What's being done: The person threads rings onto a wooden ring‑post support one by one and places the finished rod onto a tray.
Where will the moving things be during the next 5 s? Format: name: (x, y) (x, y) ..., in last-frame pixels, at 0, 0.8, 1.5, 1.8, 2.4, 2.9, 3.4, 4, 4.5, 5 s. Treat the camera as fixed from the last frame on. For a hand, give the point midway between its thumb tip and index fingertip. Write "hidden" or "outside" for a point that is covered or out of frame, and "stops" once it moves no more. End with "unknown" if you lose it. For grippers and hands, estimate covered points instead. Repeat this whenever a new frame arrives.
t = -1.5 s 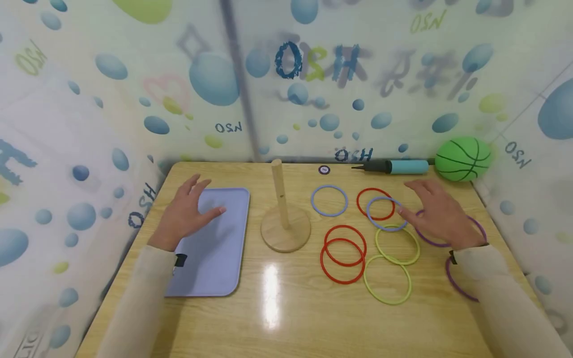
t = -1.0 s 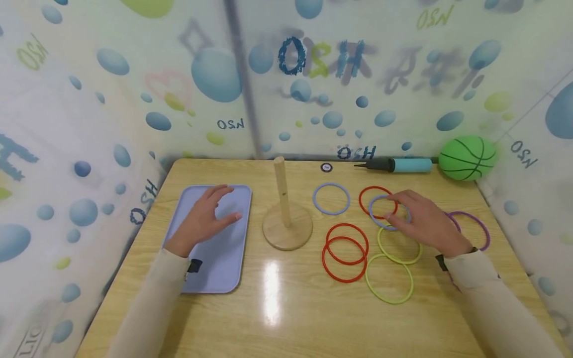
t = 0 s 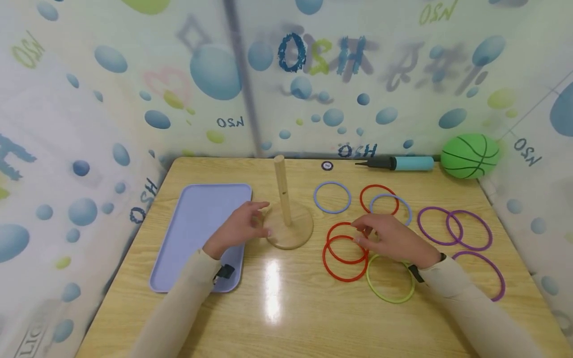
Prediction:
red plastic ring: (346, 259) (346, 259) (343, 261) (342, 255) (337, 238) (324, 217) (305, 193) (289, 177) (292, 194) (300, 205)
right hand: (349, 235) (343, 243) (343, 241) (344, 235) (342, 218) (335, 199) (320, 172) (304, 163) (305, 181) (310, 191)

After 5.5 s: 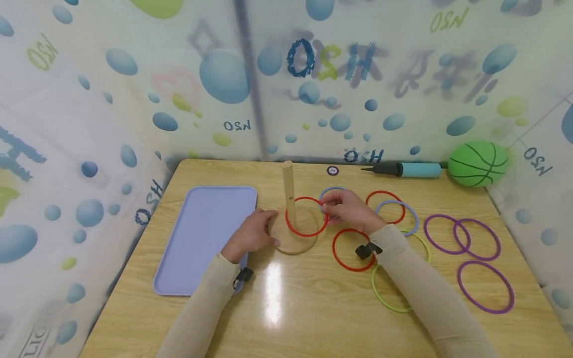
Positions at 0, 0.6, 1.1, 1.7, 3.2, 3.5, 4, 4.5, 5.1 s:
red plastic ring: (354, 250) (354, 250) (354, 250) (354, 250) (355, 250) (356, 248) (350, 244) (348, 238) (341, 224)
right hand: (316, 206) (316, 214) (317, 215) (334, 209) (352, 230) (353, 230) (353, 227) (353, 220) (349, 207)

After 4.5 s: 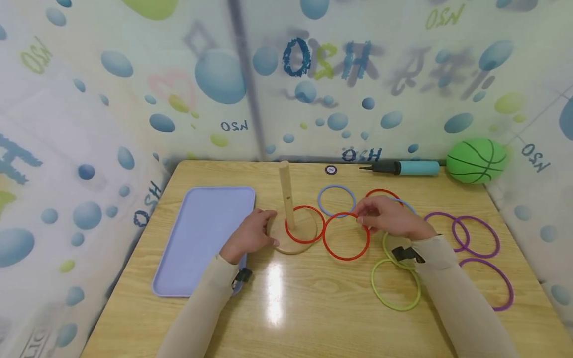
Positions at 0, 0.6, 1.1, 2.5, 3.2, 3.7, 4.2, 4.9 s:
red plastic ring: (346, 237) (339, 224) (326, 204) (303, 206) (306, 219) (307, 223) stops
right hand: (352, 219) (346, 206) (337, 188) (316, 196) (315, 208) (316, 212) (321, 211) (340, 197)

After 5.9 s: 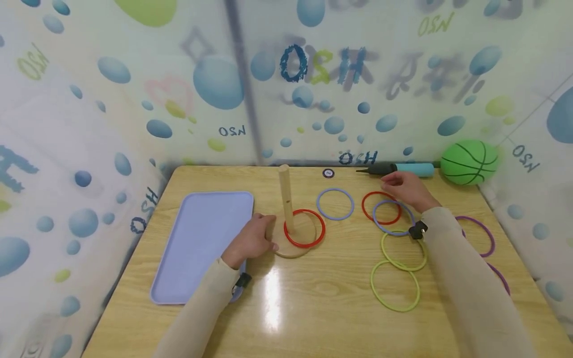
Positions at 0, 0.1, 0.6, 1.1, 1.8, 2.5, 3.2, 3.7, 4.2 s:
red plastic ring: (381, 208) (381, 208) (381, 207) (374, 197) (376, 181) (366, 166) (346, 160) (308, 168) (291, 191)
light blue plastic ring: (394, 218) (394, 218) (394, 218) (390, 216) (384, 214) (369, 220) stops
right hand: (376, 183) (377, 186) (377, 191) (379, 183) (385, 170) (379, 160) (365, 153) (329, 159) (308, 180)

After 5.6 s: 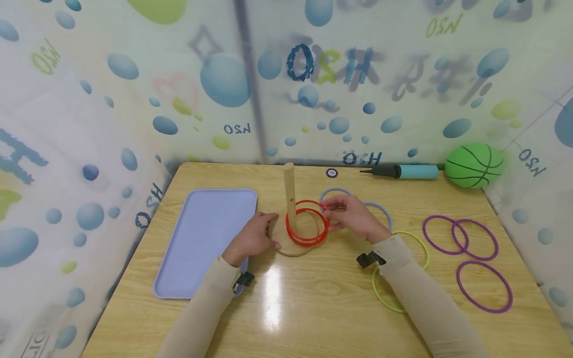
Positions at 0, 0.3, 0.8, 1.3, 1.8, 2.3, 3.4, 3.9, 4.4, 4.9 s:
light blue plastic ring: (338, 204) (338, 204) (338, 204) (338, 204) (338, 204) (338, 204) (338, 204) (338, 202) (337, 190) (336, 182)
right hand: (318, 209) (318, 214) (317, 217) (321, 216) (325, 204) (333, 188) (342, 190) (343, 189) (346, 181) (347, 174)

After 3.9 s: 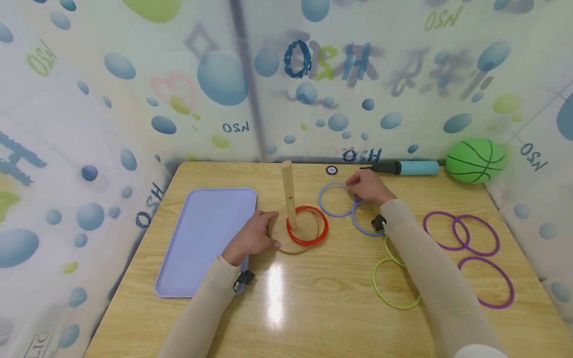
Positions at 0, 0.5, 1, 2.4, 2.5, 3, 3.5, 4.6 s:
light blue plastic ring: (338, 200) (337, 188) (335, 180) (296, 178) (295, 182) (301, 197) (303, 212) (308, 223)
right hand: (343, 187) (346, 178) (346, 171) (314, 168) (311, 173) (314, 190) (315, 203) (319, 214)

